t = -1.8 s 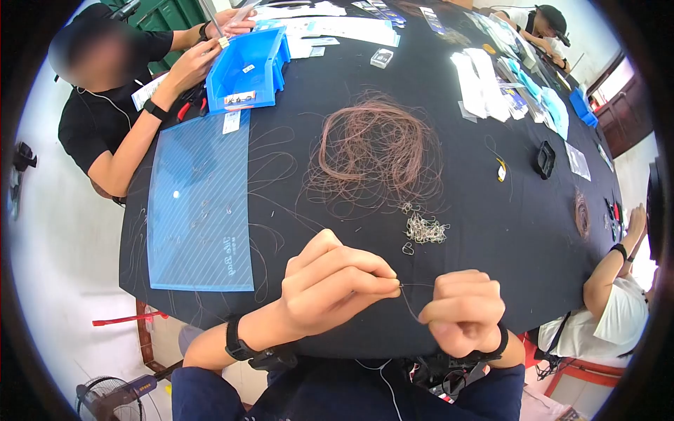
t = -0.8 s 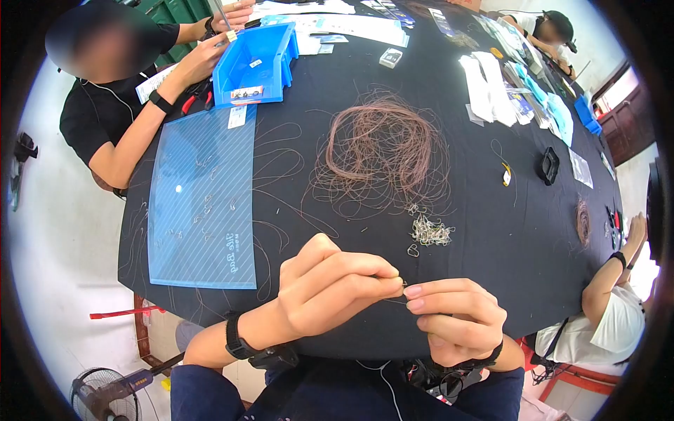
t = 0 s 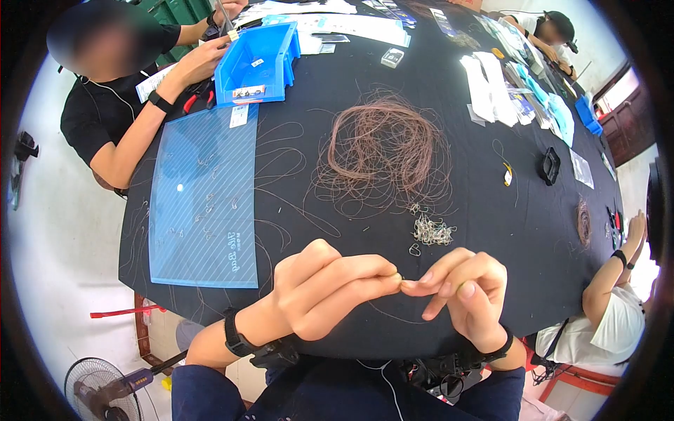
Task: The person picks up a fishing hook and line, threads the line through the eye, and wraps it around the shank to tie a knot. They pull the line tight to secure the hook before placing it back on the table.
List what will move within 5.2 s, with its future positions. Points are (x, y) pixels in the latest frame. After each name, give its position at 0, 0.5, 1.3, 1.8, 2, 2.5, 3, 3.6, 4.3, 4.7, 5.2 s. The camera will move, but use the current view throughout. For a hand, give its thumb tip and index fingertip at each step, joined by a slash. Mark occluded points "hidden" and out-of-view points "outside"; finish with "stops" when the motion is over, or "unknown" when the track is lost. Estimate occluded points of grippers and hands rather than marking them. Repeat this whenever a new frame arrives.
small metal fishing hook: (401, 280) (409, 291) (406, 294) (402, 284) (402, 283) (400, 283) (398, 280) (402, 286) (349, 231) (315, 196) (329, 199)
thin brown fishing line strand: (392, 316) (422, 277) (406, 298) (401, 300) (401, 316) (403, 311) (391, 320) (414, 317) (391, 308) (347, 234) (355, 228)
left hand: (381, 283)/(385, 272) (398, 297)/(402, 287) (394, 299)/(393, 287) (386, 287)/(388, 278) (383, 284)/(388, 276) (379, 287)/(389, 275) (372, 286)/(387, 274) (389, 291)/(389, 282) (383, 263)/(377, 258) (301, 186)/(316, 188) (316, 185)/(327, 186)
right hand: (462, 281)/(440, 290) (457, 255)/(434, 255) (374, 318)/(372, 311) (396, 339)/(389, 336) (401, 337)/(396, 335) (414, 329)/(407, 326) (437, 313)/(422, 319) (453, 244)/(433, 254) (422, 244)/(406, 251) (396, 258)/(376, 261) (394, 269)/(380, 249)

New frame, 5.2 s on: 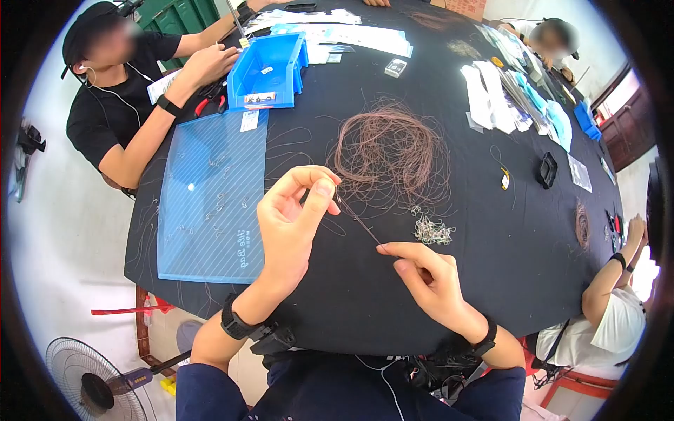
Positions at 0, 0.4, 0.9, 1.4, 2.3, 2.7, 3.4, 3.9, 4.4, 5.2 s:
small metal fishing hook: (337, 196) (352, 202) (406, 290) (408, 266) hidden hidden hidden (397, 367) (404, 264) hidden
thin brown fishing line strand: (360, 223) (382, 221) (432, 244) (441, 229) (415, 265) (404, 297) (412, 285) (425, 275) (407, 248) (404, 259)
left hand: (325, 182)/(335, 184) (343, 190)/(345, 197) (403, 290)/(397, 290) (391, 274)/(393, 268) (400, 318)/(404, 312) (396, 362)/(398, 357) (391, 373)/(393, 369) (385, 369)/(386, 363) (391, 266)/(394, 259) (386, 258)/(393, 252)
right hand: (395, 264)/(382, 244) (421, 240)/(409, 238) (446, 209)/(444, 203) (466, 206)/(470, 202) (422, 234)/(423, 226) (406, 272)/(404, 265) (417, 246)/(404, 230) (455, 207)/(444, 190) (425, 246)/(413, 243) (414, 262)/(417, 253)

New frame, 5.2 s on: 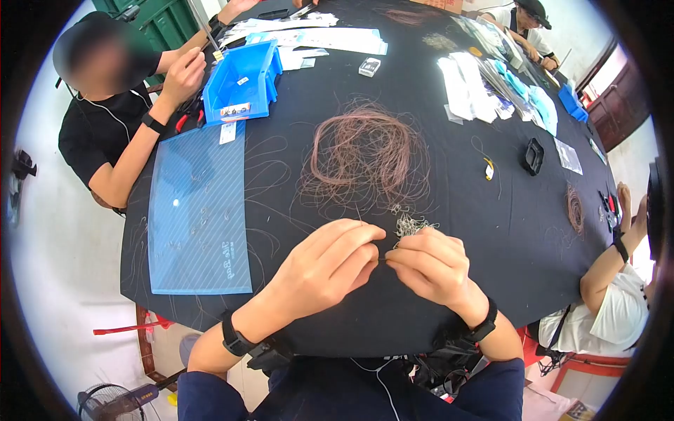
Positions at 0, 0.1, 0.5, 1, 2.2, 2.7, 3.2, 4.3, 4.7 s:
small metal fishing hook: hidden hidden hidden hidden (372, 256) (383, 300) (390, 300) (388, 327) (392, 318)
thin brown fishing line strand: (381, 260) (384, 249) (442, 191) (459, 182) (388, 261) (388, 301) (395, 303) (383, 309) (394, 307)
left hand: (363, 260)/(368, 254) (355, 252)/(358, 246) (331, 225)/(331, 219) unknown
right hand: (394, 262)/(394, 253) (404, 252)/(408, 243) (507, 173)/(508, 171) (562, 163)/(560, 158) (406, 264)/(406, 254) (391, 313)/(391, 295) (393, 306)/(395, 290) (380, 331)/(390, 309) (384, 323)/(407, 292)

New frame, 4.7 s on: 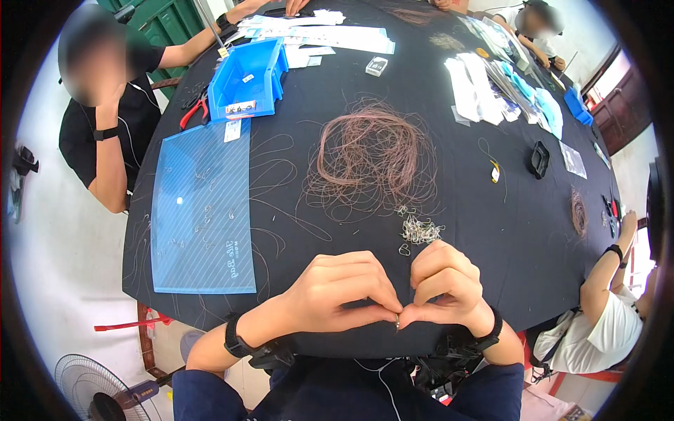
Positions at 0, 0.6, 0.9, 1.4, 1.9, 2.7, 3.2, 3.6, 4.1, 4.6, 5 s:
small metal fishing hook: (398, 322) (389, 272) (392, 277) (390, 273) (389, 266) (391, 268) (389, 270) (388, 269) (388, 265) (386, 262) (356, 214)
thin brown fishing line strand: (400, 310) (391, 273) (395, 278) (393, 273) (399, 264) (395, 268) (394, 269) (393, 269) (393, 266) (391, 263) (367, 248)
left hand: (393, 316)/(392, 305) (372, 269)/(377, 265) (375, 273)/(378, 269) (376, 270)/(378, 266) (373, 263)/(375, 261) (371, 266)/(377, 265) unknown
right hand: (390, 327)/(414, 297) (392, 286)/(395, 269) (394, 278)/(399, 267) (392, 274)/(397, 264) (391, 271)/(394, 263) (393, 271)/(394, 265) (392, 271)/(394, 265) (393, 271)/(393, 264) (395, 269)/(395, 264) (395, 269)/(394, 264) (375, 291)/(370, 290)

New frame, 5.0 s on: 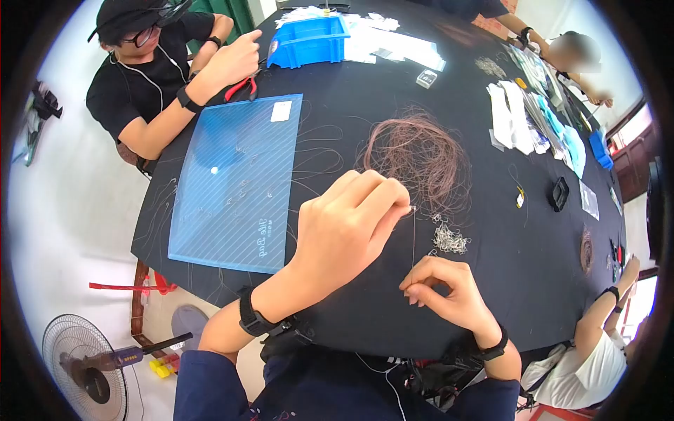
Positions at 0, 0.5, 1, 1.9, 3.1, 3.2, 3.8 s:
small metal fishing hook: (413, 209) (296, 241) (271, 276) (278, 317) (337, 276) (339, 279) (347, 285)
thin brown fishing line strand: (414, 244) (343, 267) (320, 292) (324, 296) (365, 290) (377, 289) (403, 299)
left hand: (396, 203)/(397, 203) (283, 242)/(278, 240) (259, 278)/(254, 273) (264, 319)/(258, 315) (327, 278)/(325, 275) (329, 279)/(327, 277) (332, 292)/(340, 277)
right hand: (409, 288)/(405, 285) (395, 301)/(386, 298) (377, 307)/(370, 304) (376, 314)/(362, 291) (397, 313)/(399, 308) (419, 306)/(420, 301) (466, 295)/(470, 283)

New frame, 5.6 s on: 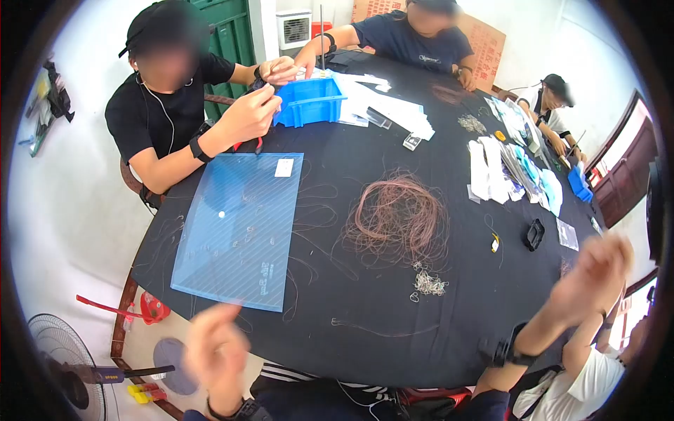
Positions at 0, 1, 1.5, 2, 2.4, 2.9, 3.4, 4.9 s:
left hand: (240, 343)/(228, 309) (286, 301)/(270, 289) (284, 299)/(268, 287) (282, 300)/(269, 288) (281, 303)/(267, 287) (285, 302)/(276, 287) (304, 312)/(306, 300) (313, 308)/(312, 306)
right hand: (617, 262)/(616, 233) (518, 225)/(512, 220) (515, 224)/(509, 220) (515, 224)/(508, 220) (516, 224)/(528, 209) (520, 220)/(530, 214) (515, 215)/(509, 207) (512, 214)/(506, 207)

